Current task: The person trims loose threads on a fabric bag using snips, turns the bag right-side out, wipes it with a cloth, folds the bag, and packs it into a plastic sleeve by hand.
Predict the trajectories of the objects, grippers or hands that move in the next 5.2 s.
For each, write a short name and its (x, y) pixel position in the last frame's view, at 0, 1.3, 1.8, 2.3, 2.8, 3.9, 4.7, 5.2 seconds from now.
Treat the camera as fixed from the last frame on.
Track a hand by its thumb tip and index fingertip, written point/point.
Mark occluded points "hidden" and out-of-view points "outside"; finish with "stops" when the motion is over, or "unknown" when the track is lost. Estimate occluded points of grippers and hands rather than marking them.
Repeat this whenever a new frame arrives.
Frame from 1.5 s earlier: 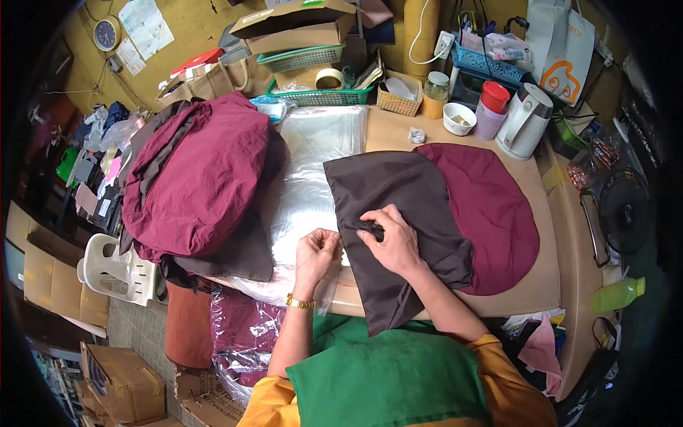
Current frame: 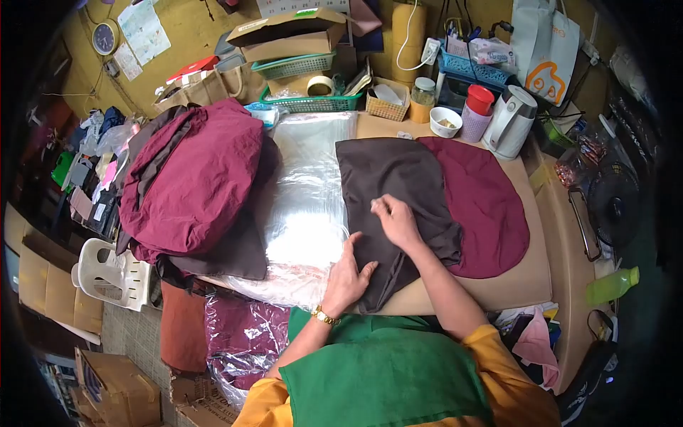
maroon fabric bag with dark lining: (429, 213) (432, 216) (429, 218) (428, 217) (425, 217) (431, 194) (430, 198) (424, 198)
black thread snips: hidden (387, 224) (384, 224) (369, 221) (354, 230) (370, 239) (378, 232) (342, 247)
left hand: (375, 262)/(357, 238) (356, 222)/(356, 233) (356, 227)/(355, 230) (338, 224)/(344, 226) (334, 226)/(339, 233) (367, 258)/(361, 257) (320, 243)/(328, 239) (325, 248)/(337, 241)
right hand: (373, 202)/(377, 208) (366, 231)/(376, 230) (366, 229)/(375, 228) (366, 231)/(371, 213) (360, 238)/(356, 225) (365, 238)/(367, 237) (363, 233)/(371, 229) (356, 256)/(355, 240)

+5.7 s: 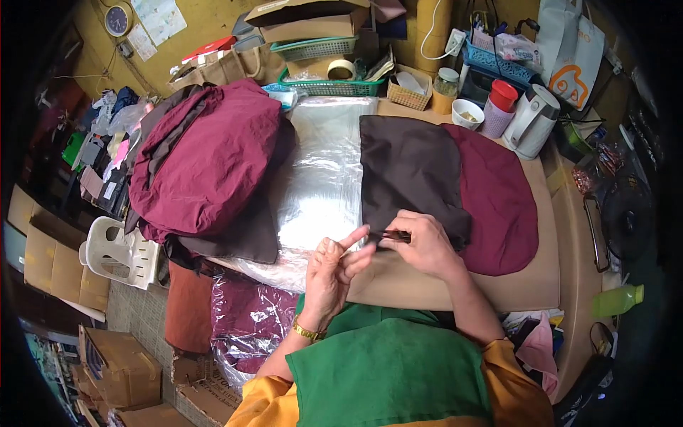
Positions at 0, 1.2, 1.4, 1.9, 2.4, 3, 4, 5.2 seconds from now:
maroon fabric bag with dark lining: (446, 194) (394, 217) (381, 225) (389, 224) (391, 225) (414, 221) (362, 228) (380, 226)
black thread snips: (393, 235) (465, 191) (470, 188) (459, 176) (449, 165) (472, 174) stops
left hand: (335, 244)/(342, 253) (395, 340)/(402, 267) (400, 294)/(399, 258) (399, 318)/(411, 304) (325, 248)/(295, 218) (386, 230)/(375, 215) (369, 212)/(368, 202) (382, 241)/(376, 243)
right hand: (385, 246)/(390, 227) (368, 145)/(370, 155) (455, 187)/(458, 182) (385, 203)/(383, 198) (446, 168)/(456, 159) (366, 221)/(382, 206) (449, 216)/(446, 210) (408, 205)/(399, 180)

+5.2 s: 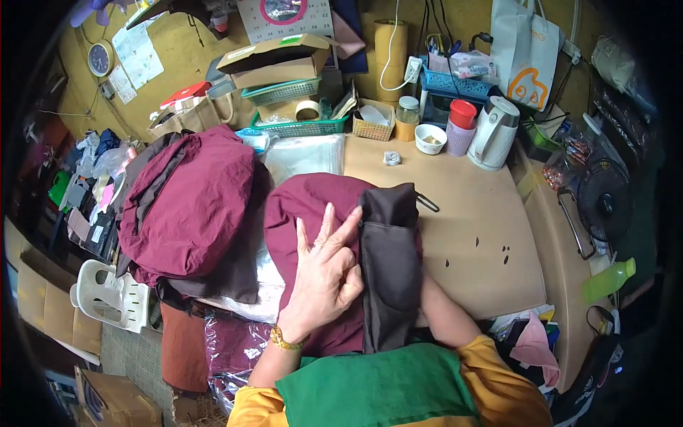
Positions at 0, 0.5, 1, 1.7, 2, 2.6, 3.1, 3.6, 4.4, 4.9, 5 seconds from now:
maroon fabric bag with dark lining: (350, 256) (355, 229) (381, 239) (439, 254) (435, 266) (393, 251) (358, 238) (333, 205) (362, 245) (355, 246) (363, 245)
left hand: (351, 269)/(345, 271) (339, 239)/(342, 247) (447, 312)/(447, 310) (405, 280)/(401, 253) (350, 247)/(377, 249) (312, 253)/(306, 247) (336, 272)/(326, 265) (400, 342)/(420, 295) (339, 284)/(333, 280) (336, 287)/(316, 281) (350, 302)/(330, 295)
right hand: (376, 234)/(366, 212) (366, 231)/(350, 223) (374, 276)/(365, 266) (402, 257)/(401, 251) (404, 294)/(396, 287) (371, 241)/(370, 224) (389, 256)/(388, 235) (344, 237)/(339, 219) (358, 289)/(361, 278) (386, 285)/(401, 273) (388, 298)/(400, 282)

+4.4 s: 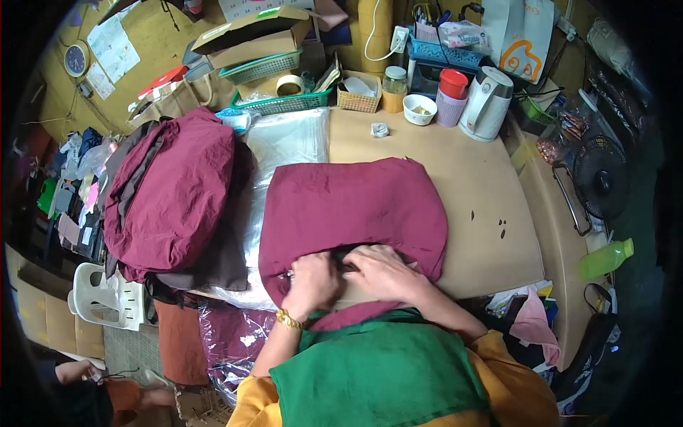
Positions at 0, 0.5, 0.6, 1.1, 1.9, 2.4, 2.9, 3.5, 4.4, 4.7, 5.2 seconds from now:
maroon fabric bag with dark lining: (352, 222) (345, 223) (353, 222) (357, 226) (388, 211) (395, 221) (393, 218) (392, 217) (378, 215) stops
left hand: (330, 264)/(323, 261) (326, 269)/(306, 263) (342, 284)/(322, 277) (283, 187)/(276, 190) (318, 265)/(309, 263) (283, 219)/(276, 210) (376, 280)/(377, 266) (366, 260)/(361, 255) (355, 246)/(350, 246) (353, 240)/(348, 241) (350, 264)/(344, 254)
right hand: (350, 270)/(353, 258) (380, 264)/(395, 250) (383, 278)/(394, 260) (412, 155)/(412, 156) (416, 247)/(416, 239) (471, 223)/(471, 222) (414, 273)/(417, 254) (444, 270)/(443, 268) (392, 275)/(393, 267) (394, 310)/(391, 306) (401, 278)/(396, 274)

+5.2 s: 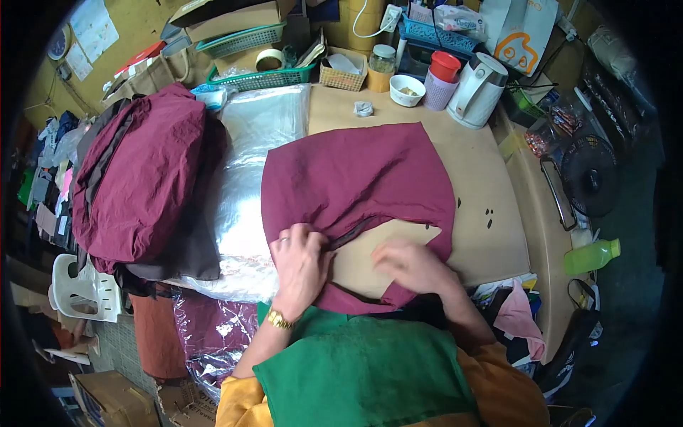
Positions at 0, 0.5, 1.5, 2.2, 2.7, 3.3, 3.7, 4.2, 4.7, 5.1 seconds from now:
maroon fabric bag with dark lining: (357, 197) (383, 186) (375, 198) (368, 202) (344, 214) (343, 248) (329, 189) (364, 172) (352, 176) (327, 169)
left hand: (329, 252)/(322, 241) (298, 241)/(285, 235) (314, 266)/(312, 260) (306, 274)/(305, 270) (236, 236)/(224, 212) (246, 237)/(244, 235) (234, 169)/(236, 181) (319, 172)/(319, 171) (397, 259)/(376, 275) (366, 230)/(355, 238)
right hand: (384, 268)/(378, 263) (350, 248)/(349, 241) (336, 265)/(344, 256) (379, 250)/(376, 251) (451, 192)/(452, 188) (387, 187)/(378, 165) (376, 127)/(375, 135) (424, 168)/(434, 181) (412, 178)/(426, 191) (391, 222)/(377, 231)

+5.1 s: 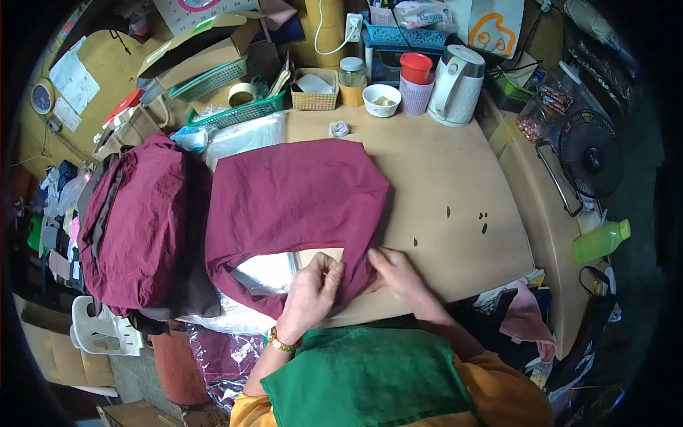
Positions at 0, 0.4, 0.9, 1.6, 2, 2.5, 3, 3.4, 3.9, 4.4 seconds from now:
maroon fabric bag with dark lining: (296, 208) (297, 211) (293, 211) (297, 206) (299, 207) (297, 202) (302, 201) stops
left hand: (341, 264)/(333, 271) (354, 246)/(339, 260) (346, 274)/(328, 275) (339, 257)/(329, 260) (346, 270)/(340, 271) (349, 259)/(337, 267) (335, 268)/(326, 270) (330, 270)/(324, 272) (331, 253)/(322, 263) (315, 248)/(308, 253)
right hand: (372, 248)/(361, 256) (373, 248)/(357, 247) (367, 237)/(355, 235) (357, 242)/(348, 237) (369, 224)/(362, 221) (373, 222)/(362, 214) (372, 226)/(362, 232) (368, 232)/(363, 229) (346, 268)/(345, 257) (357, 317)/(353, 309)

